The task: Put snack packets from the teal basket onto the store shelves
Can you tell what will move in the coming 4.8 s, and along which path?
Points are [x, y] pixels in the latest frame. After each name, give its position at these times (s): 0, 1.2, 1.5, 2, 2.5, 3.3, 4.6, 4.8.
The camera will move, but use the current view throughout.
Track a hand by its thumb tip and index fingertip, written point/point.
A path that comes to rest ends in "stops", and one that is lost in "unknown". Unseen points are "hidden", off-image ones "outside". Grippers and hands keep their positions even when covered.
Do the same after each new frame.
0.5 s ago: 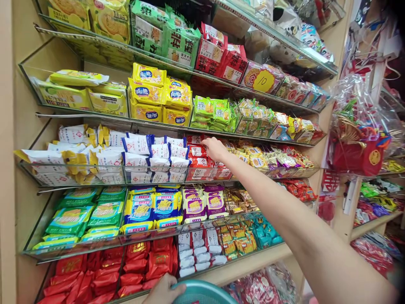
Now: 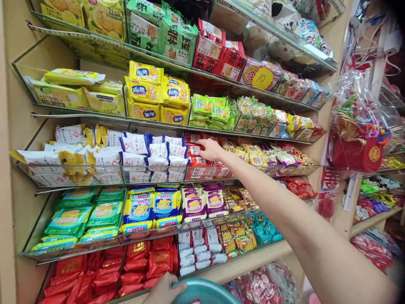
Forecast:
teal plastic basket: [204, 295] outside outside outside outside outside outside outside
red snack packet with white label: [196, 150] [198, 149] [201, 144] [235, 204] outside outside outside outside
right hand: [201, 151]/[195, 144] [199, 154]/[198, 146] [199, 146]/[201, 142] [224, 214]/[228, 199] outside outside outside outside

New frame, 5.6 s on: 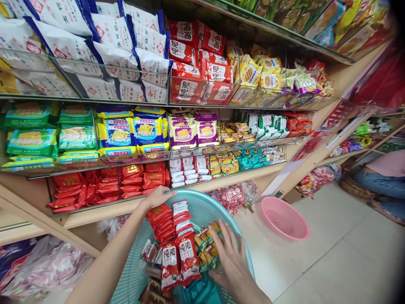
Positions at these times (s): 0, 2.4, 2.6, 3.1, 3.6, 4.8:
teal plastic basket: [185, 256] [190, 199] [190, 198] hidden hidden [191, 199]

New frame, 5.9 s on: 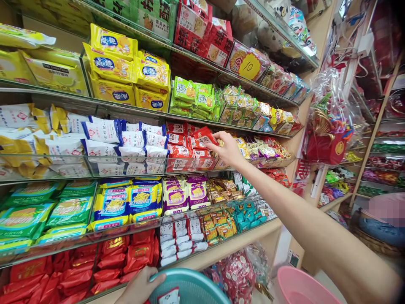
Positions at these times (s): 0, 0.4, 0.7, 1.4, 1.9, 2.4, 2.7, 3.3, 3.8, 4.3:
teal plastic basket: [187, 290] outside outside outside outside outside outside outside outside outside
red snack packet with white label: [204, 139] [208, 181] [204, 222] outside outside outside outside outside outside outside
right hand: [207, 145]/[210, 141] [208, 188]/[208, 184] [204, 228]/[202, 224] outside outside outside outside outside outside outside

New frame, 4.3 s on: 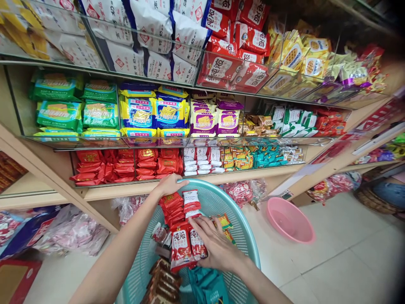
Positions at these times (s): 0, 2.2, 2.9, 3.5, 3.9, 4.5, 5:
teal plastic basket: [190, 250] [201, 212] [204, 219] [201, 220] [203, 221] [204, 224] [200, 222]
left hand: [189, 181]/[181, 187] [191, 180]/[189, 182] [204, 179]/[196, 184] [206, 178]/[195, 183] [204, 178]/[195, 183] [205, 179]/[194, 182] [203, 179]/[191, 181]
right hand: [200, 266]/[190, 218] [248, 233]/[257, 219] [257, 232]/[257, 219] [256, 231]/[255, 219] [250, 217]/[255, 202] [222, 162]/[215, 155] [211, 149]/[211, 149]

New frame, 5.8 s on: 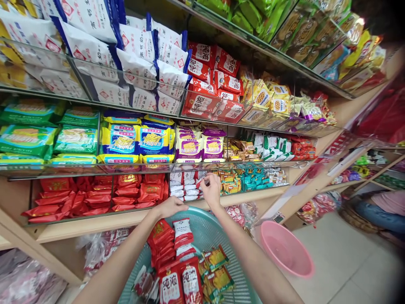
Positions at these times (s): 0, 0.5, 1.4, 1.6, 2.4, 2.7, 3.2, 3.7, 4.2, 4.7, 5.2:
teal plastic basket: [186, 266] [189, 266] [189, 270] [189, 275] [186, 278] [187, 279] [186, 278] [186, 278] [185, 278] [187, 265] [192, 249]
white snack packet with red ends: [203, 182] [203, 183] [207, 187] [200, 203] [184, 223] [182, 223] stops
left hand: [190, 208]/[178, 212] [190, 208]/[178, 212] [190, 208]/[177, 211] [191, 208]/[179, 213] [187, 194]/[184, 213] [188, 194]/[186, 212] [188, 195]/[186, 211] stops
right hand: [204, 180]/[204, 182] [203, 185]/[201, 179] [215, 178]/[214, 179] [208, 189]/[208, 192] [187, 209]/[187, 213] [184, 209]/[183, 214] [186, 209]/[186, 205] [183, 238]/[190, 211] [182, 235]/[188, 211] [217, 217]/[220, 202] [245, 189]/[242, 182]

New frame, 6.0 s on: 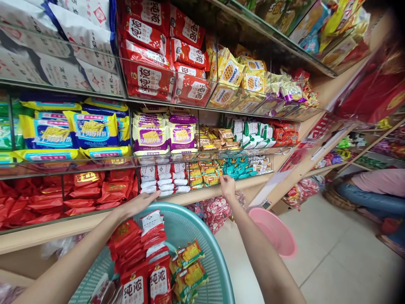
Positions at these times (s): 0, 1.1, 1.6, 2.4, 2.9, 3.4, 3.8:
teal plastic basket: [153, 263] hidden hidden [142, 299] [141, 298] [143, 293] [146, 285]
small orange and green snack packet: [219, 173] [205, 242] [192, 283] [194, 274] [188, 278] [185, 276] hidden
right hand: [220, 174]/[219, 178] [219, 231]/[220, 237] [199, 260]/[206, 269] [209, 258]/[204, 257] [184, 280]/[188, 269] [188, 277]/[189, 265] [167, 260]/[170, 245]

